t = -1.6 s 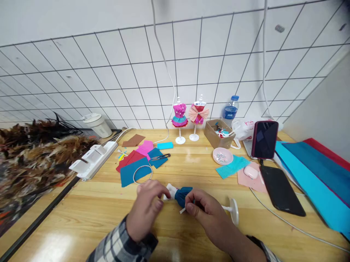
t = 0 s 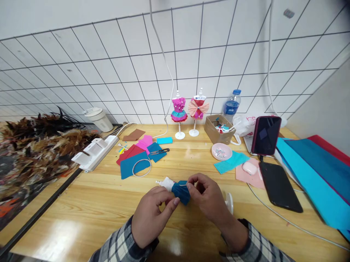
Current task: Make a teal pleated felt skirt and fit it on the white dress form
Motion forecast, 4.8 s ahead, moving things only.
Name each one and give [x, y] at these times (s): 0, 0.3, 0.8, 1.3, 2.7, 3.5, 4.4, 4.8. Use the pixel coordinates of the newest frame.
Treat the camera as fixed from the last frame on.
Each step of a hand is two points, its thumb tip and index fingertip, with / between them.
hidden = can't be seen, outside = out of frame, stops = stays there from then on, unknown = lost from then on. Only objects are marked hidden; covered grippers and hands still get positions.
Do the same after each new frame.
small strip of double-sided tape: [183, 185] [184, 187] [180, 190] [180, 193] [183, 202] hidden hidden [175, 212]
white tape backing paper: hidden hidden hidden hidden [187, 193] [222, 119] hidden hidden
left hand: [179, 199]/[178, 208] [181, 194]/[186, 192] [178, 196]/[182, 196] [179, 196]/[182, 199] [179, 205]/[185, 206] [161, 214]/[171, 216] [170, 209]/[178, 210] [171, 212]/[177, 215]
right hand: [189, 185]/[188, 187] [189, 190]/[186, 193] [184, 196]/[180, 196] [185, 196]/[180, 195] [187, 193]/[188, 195] [226, 116]/[221, 114] [178, 207]/[176, 198] [177, 210]/[177, 214]

